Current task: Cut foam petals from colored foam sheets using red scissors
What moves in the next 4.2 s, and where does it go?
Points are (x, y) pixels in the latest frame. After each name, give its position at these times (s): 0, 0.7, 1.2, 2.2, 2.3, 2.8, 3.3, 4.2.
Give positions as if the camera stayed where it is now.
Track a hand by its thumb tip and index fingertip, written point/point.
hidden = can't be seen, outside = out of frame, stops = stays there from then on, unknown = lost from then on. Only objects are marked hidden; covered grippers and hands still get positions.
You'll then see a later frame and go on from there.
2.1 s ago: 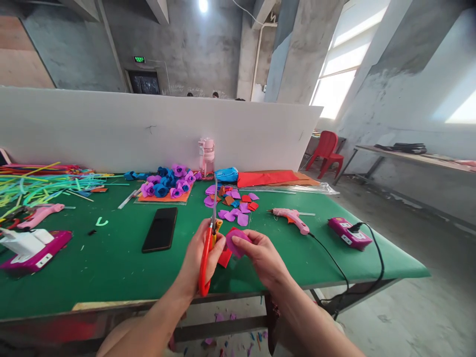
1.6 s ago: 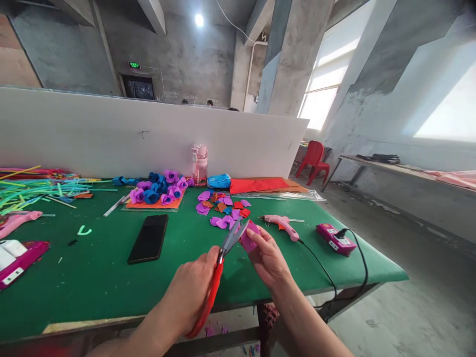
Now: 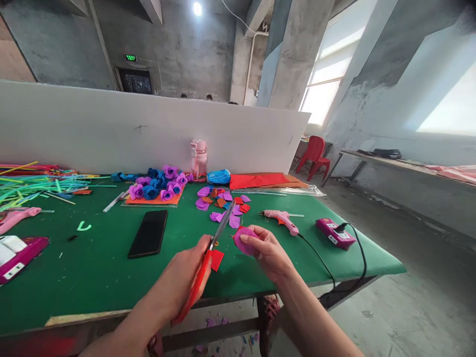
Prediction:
red-handled scissors: (207, 258) (211, 269) (212, 269) (211, 271) (211, 271) (210, 275) (199, 251) (205, 247)
purple foam petal with red backing: (245, 241) (247, 249) (247, 250) (246, 250) (247, 250) (248, 256) (235, 262) (234, 243)
left hand: (209, 264)/(213, 258) (202, 278)/(215, 270) (196, 282)/(215, 271) (201, 286)/(215, 275) (200, 288)/(215, 276) (193, 297)/(211, 286) (217, 257)/(215, 242) (225, 248)/(215, 233)
right hand: (242, 236)/(245, 239) (240, 246)/(243, 248) (240, 248)/(242, 248) (240, 250)/(240, 249) (240, 251)/(239, 249) (243, 257)/(241, 254) (228, 263)/(233, 264) (228, 242)/(225, 243)

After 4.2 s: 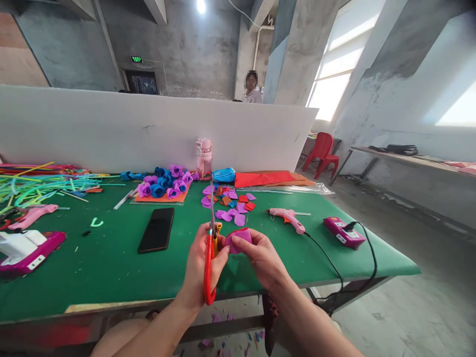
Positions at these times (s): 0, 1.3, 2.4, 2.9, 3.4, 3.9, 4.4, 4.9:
red-handled scissors: (211, 243) (217, 263) (215, 246) (216, 246) (215, 245) (215, 253) (220, 258) (221, 259)
purple foam petal with red backing: (239, 240) (252, 241) (232, 249) (232, 249) (232, 246) (244, 242) (244, 246) (243, 247)
left hand: (230, 244)/(221, 230) (203, 268)/(216, 270) (234, 252)/(226, 237) (237, 254)/(227, 238) (237, 251)/(227, 236) (212, 260)/(219, 255) (204, 270)/(221, 260) (210, 274)/(222, 267)
right hand: (233, 238)/(231, 240) (242, 241)/(242, 242) (235, 238)/(234, 239) (236, 237)/(233, 239) (235, 240)/(232, 241) (247, 231)/(246, 233) (244, 237)/(242, 237) (244, 237)/(243, 239)

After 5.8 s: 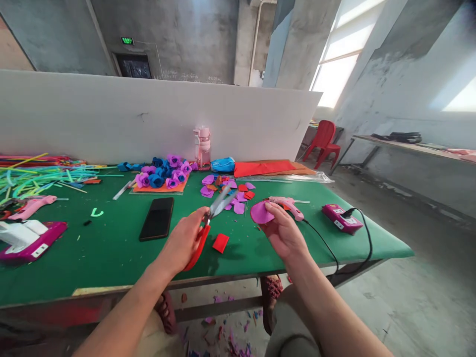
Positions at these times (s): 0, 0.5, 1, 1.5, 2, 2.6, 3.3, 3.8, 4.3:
red-handled scissors: (206, 222) (202, 223) (201, 223) (196, 221) (204, 226) (218, 253) (224, 259) (221, 264) (226, 263)
purple foam petal with red backing: (261, 212) (247, 230) (224, 232) (215, 235) (225, 238) (265, 207) stops
left hand: (204, 231)/(212, 216) (221, 225)/(214, 215) (225, 228)/(214, 213) (215, 229)/(207, 215) (224, 233)/(218, 217) (228, 262)/(230, 292) (236, 272)/(237, 304) (230, 283)/(237, 307) (242, 278)/(240, 296)
right hand: (267, 203)/(269, 204) (250, 217)/(249, 219) (250, 212)/(240, 218) (247, 274)/(253, 281) (226, 235)/(232, 240) (265, 206)/(266, 204) (264, 205)/(263, 205) stops

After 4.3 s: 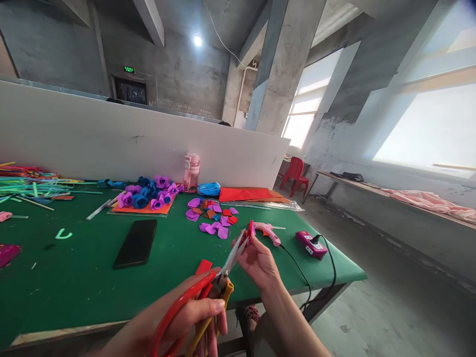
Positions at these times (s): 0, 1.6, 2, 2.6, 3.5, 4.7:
red-handled scissors: (213, 287) hidden (213, 284) (214, 285) (216, 280) (200, 265)
purple foam petal with red backing: (251, 232) (252, 232) (252, 232) (251, 232) (244, 235) (226, 265)
right hand: (248, 233)/(247, 231) (248, 232)/(249, 229) (249, 232)/(250, 229) (248, 232)/(248, 230) (245, 236)/(243, 232) (233, 263)/(228, 271)

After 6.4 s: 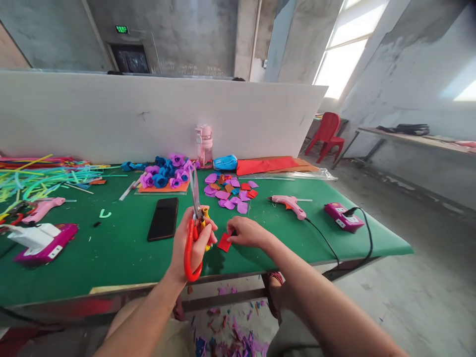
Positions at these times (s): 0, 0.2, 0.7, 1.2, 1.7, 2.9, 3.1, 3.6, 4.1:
red-handled scissors: (197, 226) (201, 225) (215, 228) (210, 225) (208, 224) (202, 223) (200, 224) (204, 225) (206, 225)
red foam square: (225, 243) (225, 242) (229, 240) (241, 234) stops
purple foam petal: hidden hidden hidden hidden hidden (242, 208) (241, 208) (245, 229) (242, 232)
left hand: (213, 224)/(208, 211) (216, 225)/(213, 213) (222, 230)/(220, 219) (219, 230)/(217, 216) (215, 229)/(215, 217) (210, 228)/(210, 217) (208, 228)/(208, 216) (213, 229)/(212, 218) (215, 231)/(216, 219)
right hand: (230, 240)/(230, 237) (231, 240)/(230, 237) (237, 239)/(233, 237) (244, 210)/(243, 212) (232, 205)/(229, 206) (232, 199)/(229, 197) (230, 199)/(231, 198) (244, 226)/(245, 229) (243, 232)/(241, 228)

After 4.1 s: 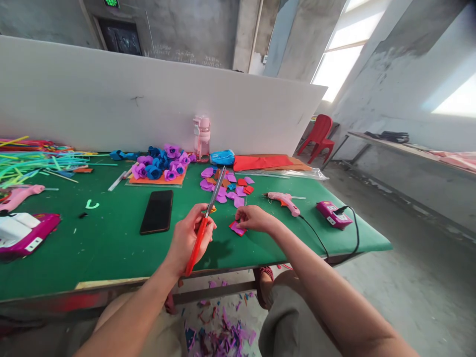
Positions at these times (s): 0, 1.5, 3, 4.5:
red-handled scissors: (205, 219) (221, 248) stops
red foam square: (237, 229) (226, 216) (223, 222) (224, 220)
purple foam petal: (238, 227) (228, 221) (226, 224) (226, 224)
left hand: (214, 225)/(214, 213) (228, 221)/(221, 224) stops
right hand: (239, 227)/(237, 223) (232, 221)/(229, 218) (230, 221)/(224, 224) (230, 221)/(222, 222)

